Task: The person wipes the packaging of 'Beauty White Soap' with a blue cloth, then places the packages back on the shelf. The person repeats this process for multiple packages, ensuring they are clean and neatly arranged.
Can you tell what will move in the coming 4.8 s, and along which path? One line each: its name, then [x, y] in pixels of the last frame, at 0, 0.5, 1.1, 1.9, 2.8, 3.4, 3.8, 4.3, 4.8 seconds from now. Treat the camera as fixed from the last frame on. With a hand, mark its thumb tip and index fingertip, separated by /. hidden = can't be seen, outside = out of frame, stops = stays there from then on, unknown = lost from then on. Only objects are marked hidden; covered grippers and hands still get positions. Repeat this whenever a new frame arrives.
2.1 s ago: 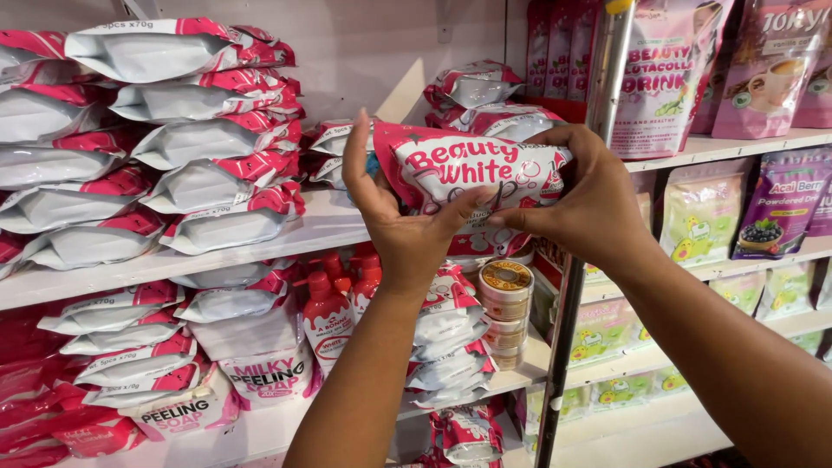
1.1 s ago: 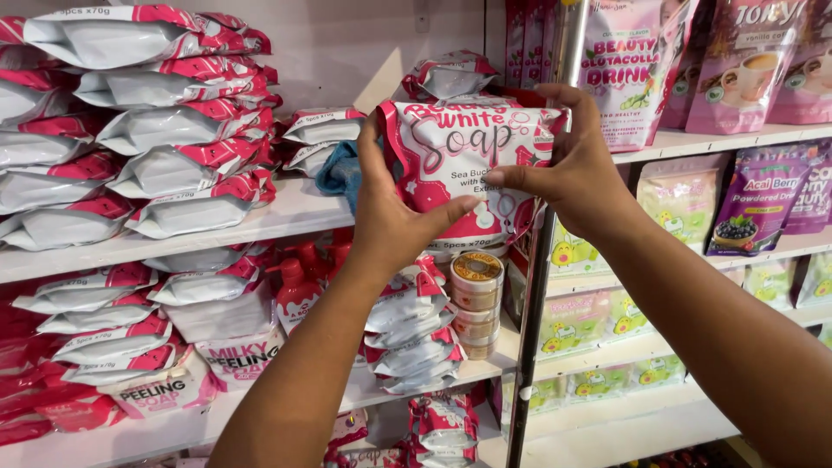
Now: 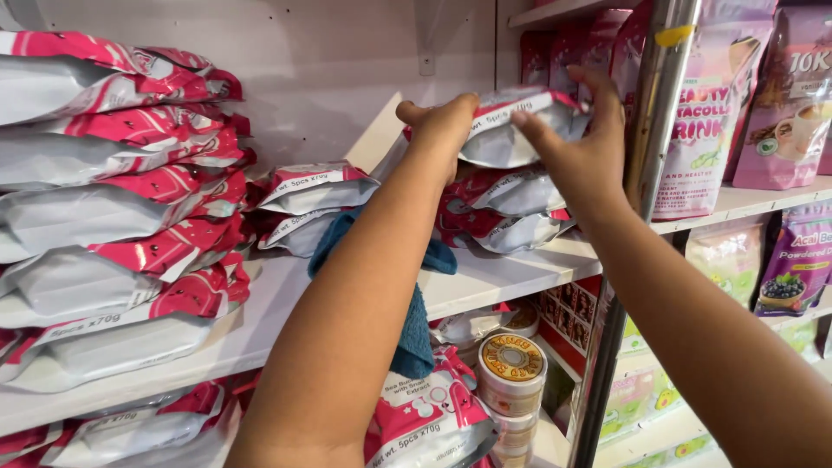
pink and white Beauty White Soap pouch: [510, 126] [510, 145] [487, 160] [507, 145] stops
pink and white Beauty White Soap pouch: [316, 189] [316, 189] [316, 189] [316, 189] [316, 189] [316, 189] [308, 201] [295, 208] [311, 202]
blue cloth: [413, 292] [413, 292] [413, 292] [413, 292] [331, 305] [392, 281] stops
left hand: [487, 93]/[417, 107] [460, 137]/[445, 146] [425, 156]/[411, 151] [422, 235]/[425, 236] [299, 277]/[278, 264] [309, 262]/[284, 232] [336, 267]/[271, 218] [348, 270]/[276, 222] [348, 266]/[273, 218]
right hand: [519, 116]/[574, 71] [531, 139]/[563, 115] [503, 169]/[550, 124] [468, 262]/[495, 236] [362, 362]/[351, 240] [349, 259]/[366, 239] [359, 177]/[379, 183] [366, 179]/[380, 189] [379, 185]/[375, 195]

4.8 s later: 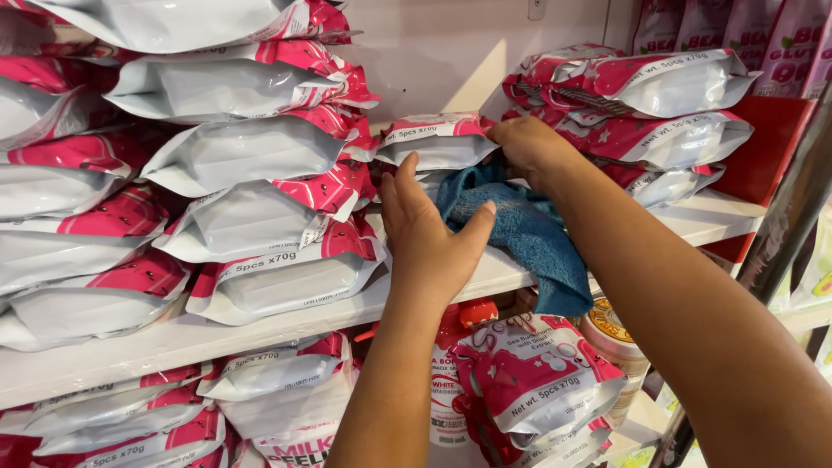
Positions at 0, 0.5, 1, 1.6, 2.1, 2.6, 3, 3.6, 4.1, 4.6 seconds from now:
pink and white Beauty White Soap pouch: [437, 140] [493, 80] [502, 187] [412, 467] outside outside outside outside outside outside
blue cloth: [523, 231] [523, 231] [523, 231] [544, 244] [703, 435] outside outside outside outside outside
left hand: [490, 206]/[408, 154] [484, 181]/[417, 163] [462, 225]/[472, 180] [432, 412]/[391, 365] [649, 424]/[603, 364] outside/[736, 430] outside/[734, 449] outside/[752, 455] outside/[743, 431] outside/[824, 453]
right hand: [487, 128]/[480, 140] [575, 52]/[548, 57] [631, 106]/[592, 128] [535, 239]/[533, 194] outside/[687, 380] outside outside outside outside outside

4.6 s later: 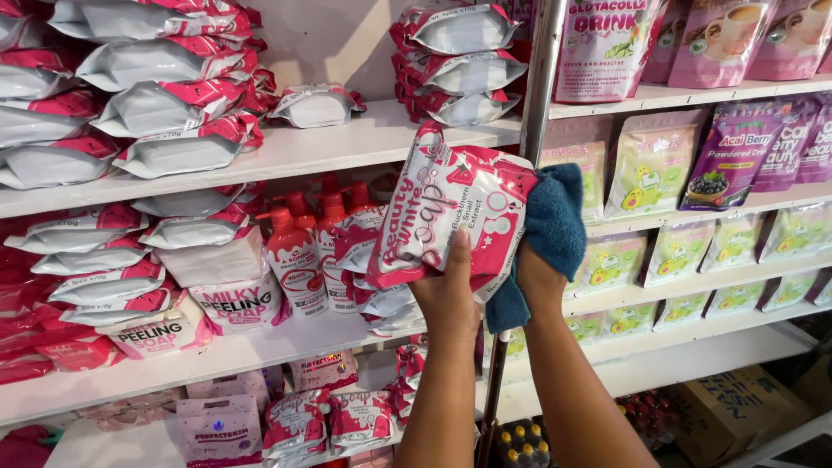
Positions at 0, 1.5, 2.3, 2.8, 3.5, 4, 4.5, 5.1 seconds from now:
pink and white Beauty White Soap pouch: [449, 214] [509, 197] [479, 276] [416, 194] [404, 199] [436, 215] [454, 182] [475, 211]
blue cloth: [546, 234] [460, 230] [511, 215] [485, 200] [458, 210] [532, 235] [498, 238] [477, 242]
left hand: [462, 234]/[423, 209] [484, 248]/[467, 217] [483, 309]/[473, 254] [460, 241]/[438, 213] [459, 241]/[436, 219] [420, 231]/[390, 198] [423, 208]/[400, 164] [418, 222]/[432, 185]
right hand: [520, 215]/[514, 198] [450, 214]/[448, 176] [518, 224]/[496, 184] [486, 227]/[502, 181] [486, 224]/[499, 190] [511, 259]/[495, 211] [477, 255]/[487, 211] [470, 232]/[467, 209]

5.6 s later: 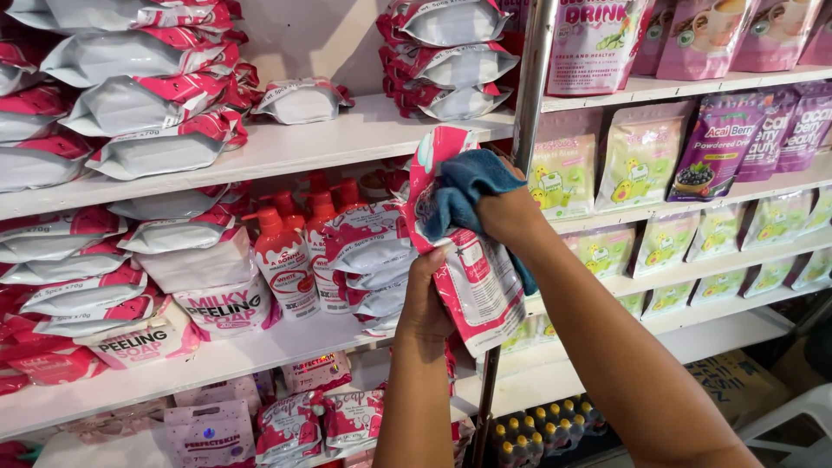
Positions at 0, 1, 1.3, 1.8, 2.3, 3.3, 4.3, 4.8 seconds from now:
pink and white Beauty White Soap pouch: [465, 247] [450, 246] [393, 206] [399, 215] [424, 223] [274, 165] [331, 10] [359, 3]
blue cloth: [471, 195] [456, 216] [433, 267] [462, 269] [492, 287] [425, 134] [363, 119] [363, 119]
left hand: [437, 251]/[469, 240] [418, 253]/[449, 230] [369, 240]/[422, 217] [379, 242]/[425, 215] [379, 237]/[420, 196] [202, 174]/[248, 127] outside [370, 19]/outside
right hand: [462, 188]/[448, 169] [486, 231]/[464, 184] [461, 262]/[450, 234] [483, 279]/[485, 247] [501, 269]/[505, 241] [418, 114]/[445, 87] [353, 86]/outside [370, 21]/outside

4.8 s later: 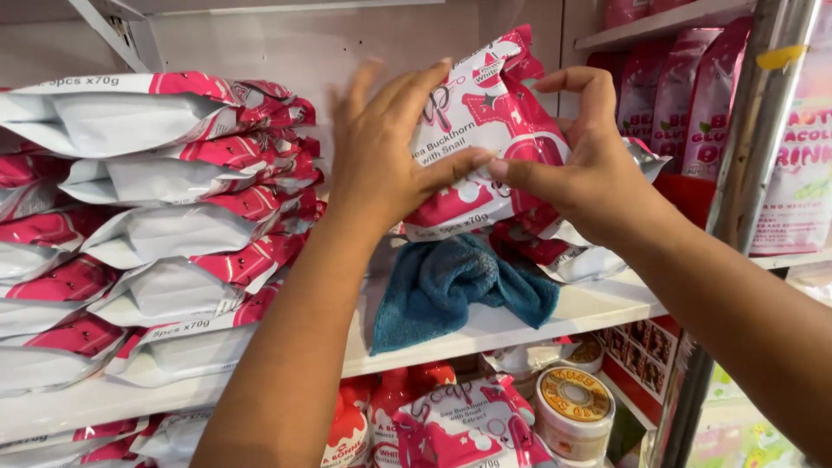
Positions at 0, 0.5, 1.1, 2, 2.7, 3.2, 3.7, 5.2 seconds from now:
pink and white Beauty White Soap pouch: [634, 159] [634, 159] [634, 159] [634, 159] [634, 159] [634, 159] [567, 184] [545, 173]
pink and white Beauty White Soap pouch: [478, 143] [505, 118] [526, 88] [525, 125] [505, 134] [502, 135] [523, 130] [483, 123]
blue cloth: [455, 286] [455, 286] [455, 286] [455, 286] [455, 286] [455, 286] [455, 286] [420, 292]
left hand: [492, 162]/[445, 64] [521, 139]/[478, 62] [493, 68]/[437, 43] [497, 130]/[466, 107] [489, 152]/[465, 145] [486, 154]/[457, 129] [502, 134]/[499, 113] [382, 308]/[360, 245]
right hand: [497, 167]/[543, 86] [522, 152]/[575, 29] [546, 72]/[559, 60] [529, 88]/[553, 103] [536, 134]/[555, 109] [531, 153]/[544, 128] [554, 206]/[546, 157] [401, 289]/[402, 249]

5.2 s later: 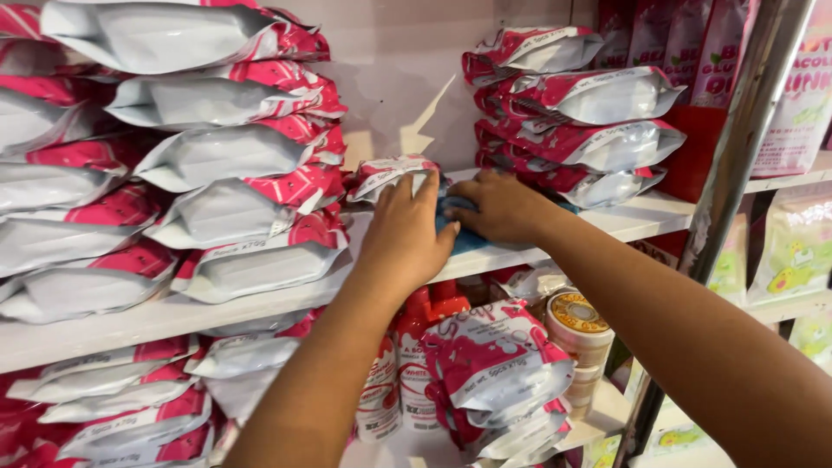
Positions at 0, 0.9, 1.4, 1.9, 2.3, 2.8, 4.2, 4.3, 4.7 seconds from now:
pink and white Beauty White Soap pouch: [390, 178] [419, 186] [464, 203] [479, 209] [477, 213] [484, 280] [545, 347] [553, 363] [598, 385]
blue cloth: [474, 221] [490, 213] [543, 257] [612, 213] [567, 216] [599, 278] [746, 372] [744, 414] [820, 380]
left hand: [454, 229]/[430, 171] [457, 215]/[394, 164] [475, 210]/[433, 183] [466, 208]/[441, 202] [508, 225]/[480, 238] [501, 329]/[473, 281] [618, 423]/[575, 368] [658, 450]/[593, 383] outside/[655, 425]
right hand: [458, 218]/[455, 181] [473, 171]/[467, 166] [518, 212]/[524, 181] [616, 208]/[640, 182] [564, 203]/[587, 166] [610, 289]/[634, 226] [798, 422]/[828, 345] outside outside

